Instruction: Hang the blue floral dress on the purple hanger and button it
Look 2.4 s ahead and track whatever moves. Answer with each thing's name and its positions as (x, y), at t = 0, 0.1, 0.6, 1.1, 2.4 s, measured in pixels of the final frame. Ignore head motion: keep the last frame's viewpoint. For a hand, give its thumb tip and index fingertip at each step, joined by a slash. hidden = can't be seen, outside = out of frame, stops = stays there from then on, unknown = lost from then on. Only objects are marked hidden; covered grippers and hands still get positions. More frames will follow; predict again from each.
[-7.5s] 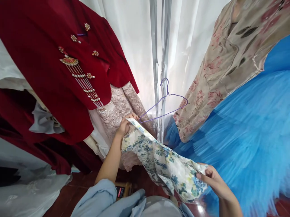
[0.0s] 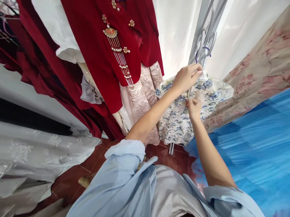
blue floral dress: (184, 115) (184, 109) (183, 113) (199, 120) (191, 119)
left hand: (199, 73)/(202, 75) (198, 74)/(201, 76) (150, 88)/(148, 84) (190, 125)/(190, 121) (159, 115)/(159, 119)
right hand: (187, 102)/(187, 106) (183, 113)/(184, 118) (184, 126)/(183, 126) (183, 132)/(183, 134) (219, 88)/(217, 86)

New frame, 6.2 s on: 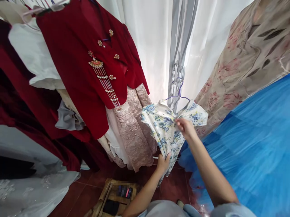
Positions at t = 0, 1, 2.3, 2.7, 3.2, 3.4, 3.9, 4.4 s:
blue floral dress: (171, 131) (180, 132) (175, 165) (209, 161) (201, 159) (200, 153) (185, 147) (167, 127)
left hand: (171, 153)/(168, 150) (186, 103)/(185, 107) (182, 140)/(182, 142) (188, 162)/(185, 163) unknown
right hand: (176, 120)/(175, 122) (182, 107)/(183, 112) (176, 153)/(175, 151) (212, 136)/(209, 133) (205, 143)/(197, 140) (212, 133)/(216, 137) (192, 102)/(187, 105) (188, 107)/(192, 112)

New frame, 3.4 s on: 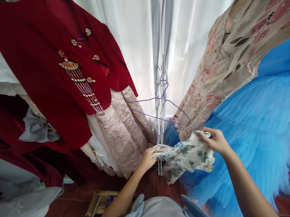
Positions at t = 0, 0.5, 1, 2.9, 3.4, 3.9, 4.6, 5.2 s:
blue floral dress: (187, 156) (172, 152) (155, 131) (162, 144) (158, 142) (165, 142) (167, 143) (162, 128)
left hand: (155, 157)/(158, 156) (154, 160)/(161, 162) (122, 114)/(123, 114) unknown
right hand: (197, 135)/(200, 139) (178, 105)/(174, 108) (174, 110)/(178, 114) (182, 197)/(173, 186) (166, 209)/(161, 188) (167, 152)/(170, 151) (164, 153)/(165, 156) (162, 132)/(163, 134)

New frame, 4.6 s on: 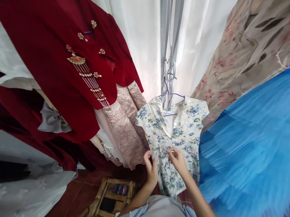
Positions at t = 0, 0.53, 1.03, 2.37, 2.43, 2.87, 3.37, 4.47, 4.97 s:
blue floral dress: (172, 140) (167, 124) (165, 126) (169, 131) (168, 131) (169, 127) (168, 134) (163, 140) (179, 127)
left hand: (154, 157)/(151, 152) (156, 157)/(156, 152) (160, 151)/(160, 145) (172, 99)/(170, 104) (172, 97)/(171, 102) (159, 86)/(155, 92) (151, 117)/(151, 124) (131, 125)/(130, 130) (172, 126)/(170, 122)
right hand: (169, 149)/(169, 152) (167, 128)/(168, 130) (165, 136)/(164, 142) (169, 103)/(169, 110) (169, 106)/(169, 112) (163, 145)/(164, 150) (151, 144)/(152, 137) (180, 102)/(180, 101) (180, 102)/(182, 104)

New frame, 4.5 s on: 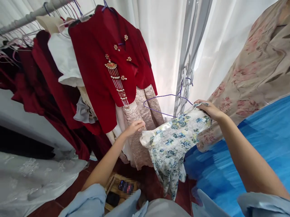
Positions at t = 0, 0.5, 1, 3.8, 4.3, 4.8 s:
blue floral dress: (174, 142) (191, 132) (191, 137) hidden (180, 141) (178, 142)
left hand: (146, 124)/(144, 128) (184, 131)/(181, 127) (155, 132)/(154, 134) unknown
right hand: (195, 107)/(194, 106) (195, 107)/(196, 109) (204, 108)/(205, 109) (178, 166)/(181, 164) (181, 158)/(182, 157) (178, 154)/(181, 158)

